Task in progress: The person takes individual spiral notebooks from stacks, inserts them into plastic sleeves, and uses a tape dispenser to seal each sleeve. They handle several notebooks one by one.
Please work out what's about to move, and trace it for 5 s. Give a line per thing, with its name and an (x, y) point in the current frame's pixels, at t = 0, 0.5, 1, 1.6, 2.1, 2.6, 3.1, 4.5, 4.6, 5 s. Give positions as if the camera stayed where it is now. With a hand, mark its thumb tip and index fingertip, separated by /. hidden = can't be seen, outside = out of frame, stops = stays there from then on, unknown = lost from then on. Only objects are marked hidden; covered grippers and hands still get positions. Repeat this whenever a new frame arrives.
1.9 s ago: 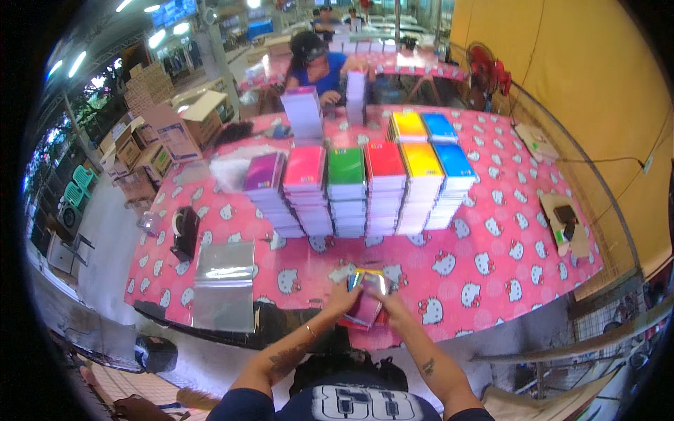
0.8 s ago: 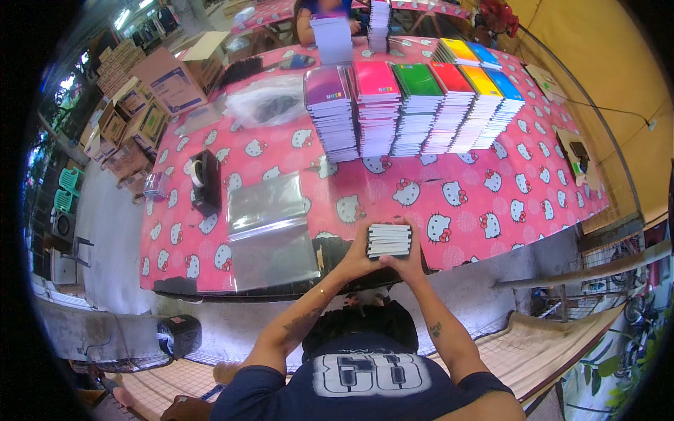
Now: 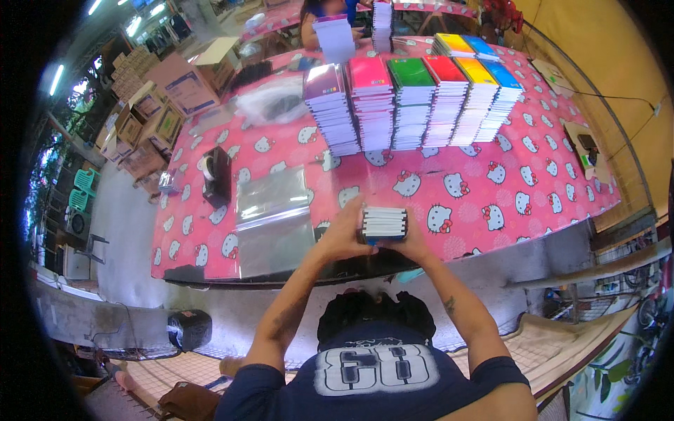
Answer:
bundle of small spiral notebooks: (383, 223) (392, 225) (382, 228) (286, 226) (348, 233) (351, 229) (358, 229) (361, 231) (364, 230) (328, 221)
left hand: (381, 247)/(365, 195) (397, 250)/(386, 207) (390, 247)/(384, 212) (299, 253)/(278, 213) (344, 251)/(337, 225) (356, 252)/(349, 223) (360, 254)/(355, 233) (361, 253)/(360, 210) (370, 250)/(364, 195) (338, 233)/(317, 210)
right hand: (378, 246)/(392, 210) (378, 245)/(388, 211) (378, 245)/(384, 217) (309, 255)/(322, 223) (355, 256)/(375, 232) (373, 232)/(372, 199) (367, 213)/(362, 198) (362, 257)/(377, 222) (364, 253)/(379, 223) (350, 239)/(364, 201)

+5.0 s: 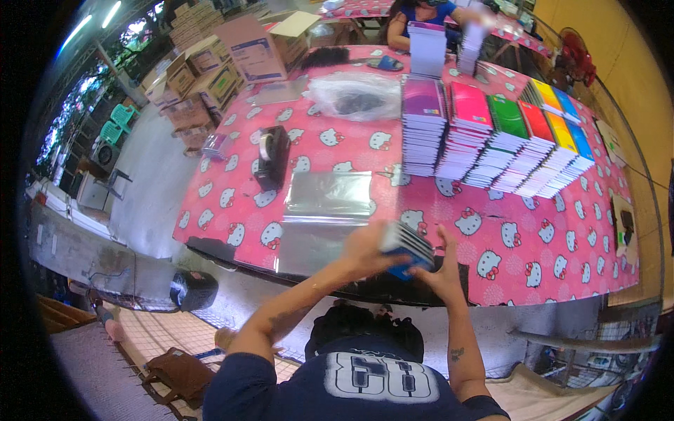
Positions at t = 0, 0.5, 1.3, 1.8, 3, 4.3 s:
bundle of small spiral notebooks: (408, 250) (335, 214) (324, 212) (324, 212) (327, 214) (330, 216)
left hand: (402, 257)/(386, 227) (337, 207)/(329, 220) (317, 217)/(316, 216) (306, 218)/(303, 219) (334, 188)/(334, 184) (329, 215)/(330, 212)
right hand: (411, 265)/(436, 233) (364, 252)/(376, 207) (356, 228)/(360, 223) (359, 231)/(365, 225) (308, 250)/(310, 227) (321, 240)/(321, 224)

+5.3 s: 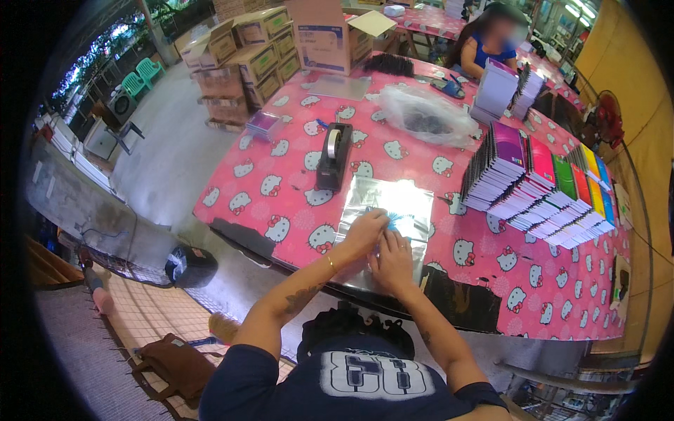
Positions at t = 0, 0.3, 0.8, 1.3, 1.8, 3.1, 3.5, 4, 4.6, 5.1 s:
left hand: (386, 228)/(389, 220) (384, 235)/(388, 228) (359, 234)/(361, 218) (321, 176)/(319, 170) (320, 185)/(320, 188) (373, 226)/(377, 211) (369, 231)/(369, 197) (323, 181)/(323, 183) (374, 213)/(381, 206) (399, 222)/(407, 213)
right hand: (372, 254)/(381, 237) (379, 252)/(384, 236) (397, 245)/(395, 228) (391, 252)/(395, 234) (389, 251)/(393, 235) (426, 212)/(413, 213) (400, 239)/(415, 207) (382, 226)/(385, 210) (375, 231)/(389, 212) (396, 255)/(395, 232)

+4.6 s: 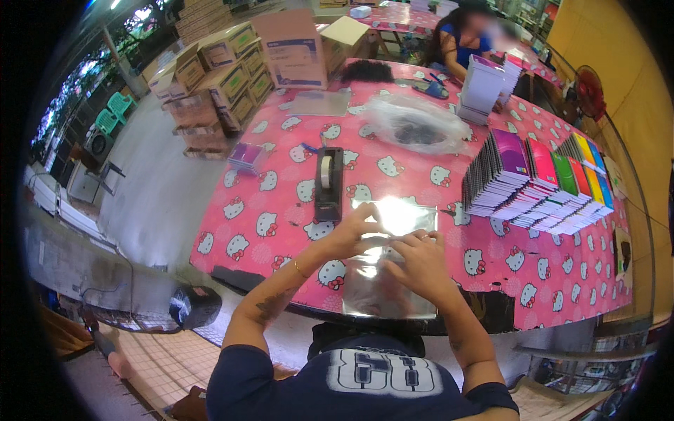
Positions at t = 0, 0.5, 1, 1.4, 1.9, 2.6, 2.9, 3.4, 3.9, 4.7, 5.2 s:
clear plastic sleeve: (395, 249) (400, 253) (400, 248) (400, 259) (398, 255) (395, 252) (405, 250) (400, 250) (403, 251) (405, 252) (408, 261)
left hand: (381, 245)/(387, 237) (407, 248)/(414, 239) (396, 242)/(398, 225) (392, 262)/(400, 247) (392, 255)/(392, 246) (328, 204)/(316, 198) (319, 206)/(321, 205) (397, 241)/(395, 229) (405, 241)/(401, 223) (396, 261)/(396, 229) (391, 265)/(378, 232)
right hand: (386, 265)/(397, 243) (408, 279)/(404, 258) (410, 247)/(406, 228) (408, 260)/(409, 250) (405, 256)/(408, 246) (405, 248)/(419, 224) (409, 246)/(422, 225) (408, 247)/(423, 227) (409, 249)/(423, 230) (417, 246)/(426, 232) (408, 273)/(416, 243)

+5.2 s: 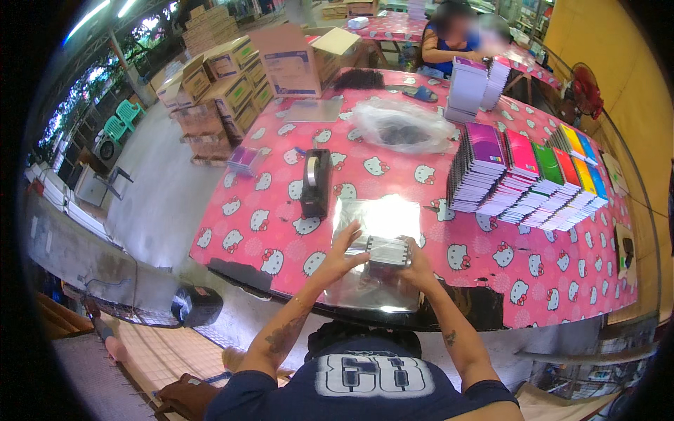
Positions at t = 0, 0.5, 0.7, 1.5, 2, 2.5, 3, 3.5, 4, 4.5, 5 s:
left hand: (369, 255)/(359, 225) (302, 196)/(303, 197) (311, 205)/(313, 207) (359, 241)/(364, 237) (391, 249)/(398, 239) (384, 263)/(391, 251) (374, 266)/(381, 241) (385, 247)/(382, 243) (348, 203)/(339, 199) (301, 210)/(302, 210) (391, 244)/(385, 238)
right hand: (388, 265)/(397, 236) (371, 258)/(377, 240) (373, 259)/(380, 241) (377, 259)/(393, 236) (386, 280)/(385, 259) (395, 242)/(393, 226) (391, 266)/(390, 241) (390, 258)/(399, 239) (396, 251)/(403, 236) (392, 251)/(398, 237) (394, 251)/(404, 233)

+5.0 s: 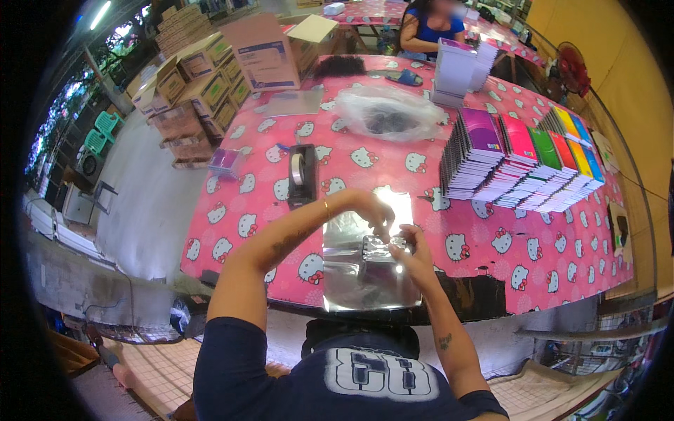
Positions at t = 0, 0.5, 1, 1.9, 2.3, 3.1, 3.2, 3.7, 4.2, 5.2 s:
bundle of small spiral notebooks: (383, 256) (387, 255) (206, 150) (226, 148) stops
clear plastic sleeve: (383, 255) (387, 255) (206, 150) (226, 148) stops
blue spiral notebook: (593, 164) (593, 164) (593, 164) (593, 164) (593, 164) (600, 261) (610, 260) (610, 260) (610, 260) hidden
yellow spiral notebook: (579, 158) (579, 158) (579, 158) (579, 158) (579, 158) (558, 242) (541, 257) (557, 259) stops
red spiral notebook: (563, 153) (563, 153) (563, 153) (563, 153) (563, 153) (563, 153) (563, 153) (558, 211) (560, 256) (560, 256)
pink spiral notebook: (518, 137) (518, 137) (518, 137) (518, 137) (518, 137) (518, 137) (518, 137) (539, 148) (537, 255) hidden
left hand: (388, 240)/(382, 233) (375, 272)/(373, 238) (202, 153)/(200, 159) (224, 159)/(218, 156) (345, 125)/(331, 101) (529, 259)/(537, 254) (513, 275)/(521, 267) (532, 187)/(541, 169) (534, 190)/(543, 170) (576, 205)/(577, 192)
right hand: (393, 248)/(401, 228) (408, 253)/(407, 237) (406, 257)/(403, 243) (404, 261)/(403, 245) (520, 223)/(530, 211) (541, 256)/(539, 249) (541, 248)/(541, 240) (553, 237)/(557, 223) (550, 218)/(552, 204) (593, 192)/(598, 174)

